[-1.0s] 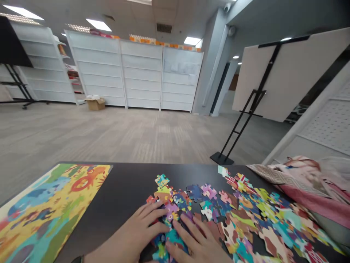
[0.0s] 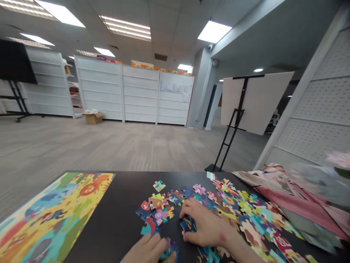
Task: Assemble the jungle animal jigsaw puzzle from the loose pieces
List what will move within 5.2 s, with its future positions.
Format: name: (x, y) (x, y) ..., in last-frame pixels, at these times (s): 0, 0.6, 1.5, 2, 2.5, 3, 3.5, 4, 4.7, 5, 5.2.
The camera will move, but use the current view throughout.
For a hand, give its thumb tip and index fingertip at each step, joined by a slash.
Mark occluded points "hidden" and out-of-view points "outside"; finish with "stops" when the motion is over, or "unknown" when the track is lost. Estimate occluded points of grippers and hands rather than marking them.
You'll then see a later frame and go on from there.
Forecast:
teal and red puzzle piece: (149, 227) (148, 233) hidden hidden (129, 227) (127, 228) (125, 228) (123, 229) (122, 223) (122, 225) (124, 229)
purple puzzle piece with eyes: (160, 216) (160, 216) (156, 236) (157, 238) (157, 237) stops
blue puzzle piece with yellow squiggle: hidden hidden hidden hidden (180, 225) (178, 232) (182, 250) (183, 241) stops
right hand: (186, 240)/(181, 222) outside/(165, 253) (189, 223)/(181, 220) (194, 225)/(187, 208) (188, 244)/(176, 211) outside/(170, 219) (188, 242)/(176, 233) (180, 236)/(182, 232) (180, 221)/(179, 226) stops

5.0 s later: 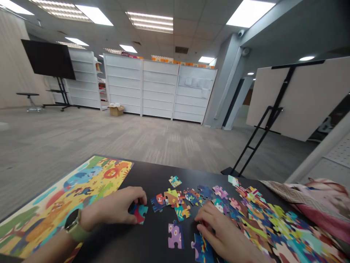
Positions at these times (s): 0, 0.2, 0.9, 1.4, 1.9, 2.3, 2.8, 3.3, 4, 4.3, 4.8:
teal and red puzzle piece: (139, 213) (140, 218) (140, 218) (140, 218) (140, 218) (140, 218) (136, 233) hidden hidden hidden (132, 250)
navy puzzle piece with red face: (159, 202) (159, 202) (141, 194) (141, 197) (140, 199) (139, 199) (141, 208) (144, 224) (141, 220) stops
left hand: (133, 221)/(143, 208) (132, 217)/(149, 213) (134, 198)/(143, 198) (138, 202)/(143, 197) (136, 206)/(144, 200) (136, 206)/(139, 203) (134, 225)/(140, 207) (128, 250)/(142, 224) (133, 254)/(143, 226) (136, 255)/(143, 225) (128, 248)/(139, 218)
right hand: (199, 224)/(196, 228) (199, 225)/(196, 230) (197, 225)/(194, 228) (197, 225)/(194, 230) (196, 226)/(193, 228) (196, 227)/(193, 229) (211, 216)/(199, 214) (213, 199)/(206, 187) (205, 211)/(194, 201) (205, 221)/(197, 209) (203, 206)/(199, 206)

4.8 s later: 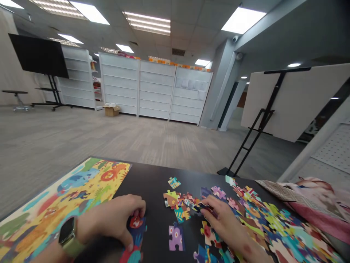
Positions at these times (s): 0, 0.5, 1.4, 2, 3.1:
left hand: (128, 253)/(139, 221) (128, 252)/(138, 221) (127, 253)/(137, 222) (124, 249)/(138, 221) outside
right hand: (202, 207)/(198, 207) (202, 213)/(201, 215) (201, 217)/(190, 217) (207, 210)/(197, 201) (202, 220)/(196, 220)

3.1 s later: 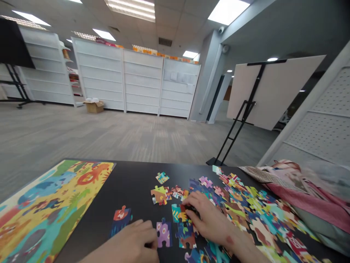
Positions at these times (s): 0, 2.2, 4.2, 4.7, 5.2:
teal puzzle piece with white patch: hidden hidden (216, 215) (213, 212) (180, 228)
left hand: outside (154, 237)/(133, 247) unknown
right hand: (190, 211)/(184, 212) (192, 203)/(184, 195) (219, 201)/(206, 201) (218, 209)/(204, 204) (182, 222)/(178, 212)

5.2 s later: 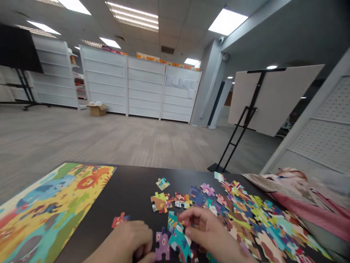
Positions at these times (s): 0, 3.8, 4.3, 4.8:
teal puzzle piece with white patch: (180, 240) outside stops
turquoise patterned puzzle piece: hidden hidden outside (141, 244)
left hand: (153, 258)/(147, 258) outside outside/(151, 253) (140, 234)/(152, 232)

